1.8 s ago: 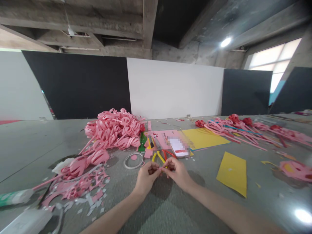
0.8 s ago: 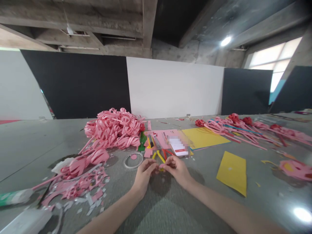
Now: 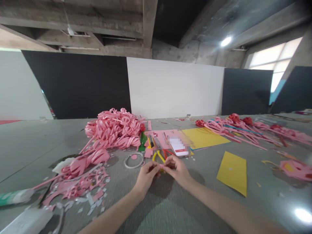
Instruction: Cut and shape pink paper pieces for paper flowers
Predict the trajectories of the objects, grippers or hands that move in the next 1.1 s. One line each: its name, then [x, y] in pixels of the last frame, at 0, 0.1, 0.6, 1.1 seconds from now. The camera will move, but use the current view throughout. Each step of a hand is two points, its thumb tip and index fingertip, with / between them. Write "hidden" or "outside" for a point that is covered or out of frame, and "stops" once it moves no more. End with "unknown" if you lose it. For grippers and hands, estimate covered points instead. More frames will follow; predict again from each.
right hand: [163, 167]/[166, 165] [163, 167]/[166, 164] [168, 160]/[168, 158] [160, 160]/[159, 157]

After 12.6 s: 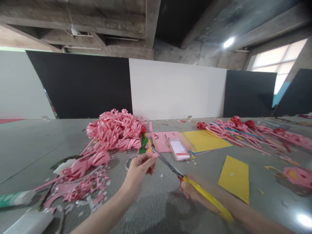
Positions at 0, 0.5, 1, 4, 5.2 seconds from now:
scissors with yellow and red handles: hidden hidden hidden [184, 183] [193, 168]
small pink paper piece: [156, 155] [154, 155] [154, 155] [151, 154] [178, 176]
left hand: [158, 156]/[156, 164] [157, 155]/[154, 164] [157, 155]/[154, 164] [154, 156]/[154, 159] [165, 179]/[165, 180]

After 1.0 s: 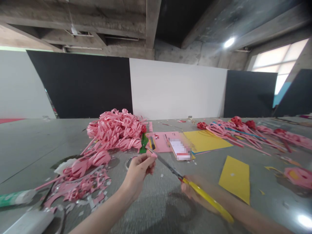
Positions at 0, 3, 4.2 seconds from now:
scissors with yellow and red handles: hidden [185, 183] [194, 168]
small pink paper piece: [154, 155] [152, 154] [179, 176]
left hand: [158, 155]/[155, 164] [155, 156]/[154, 159] [165, 179]/[165, 180]

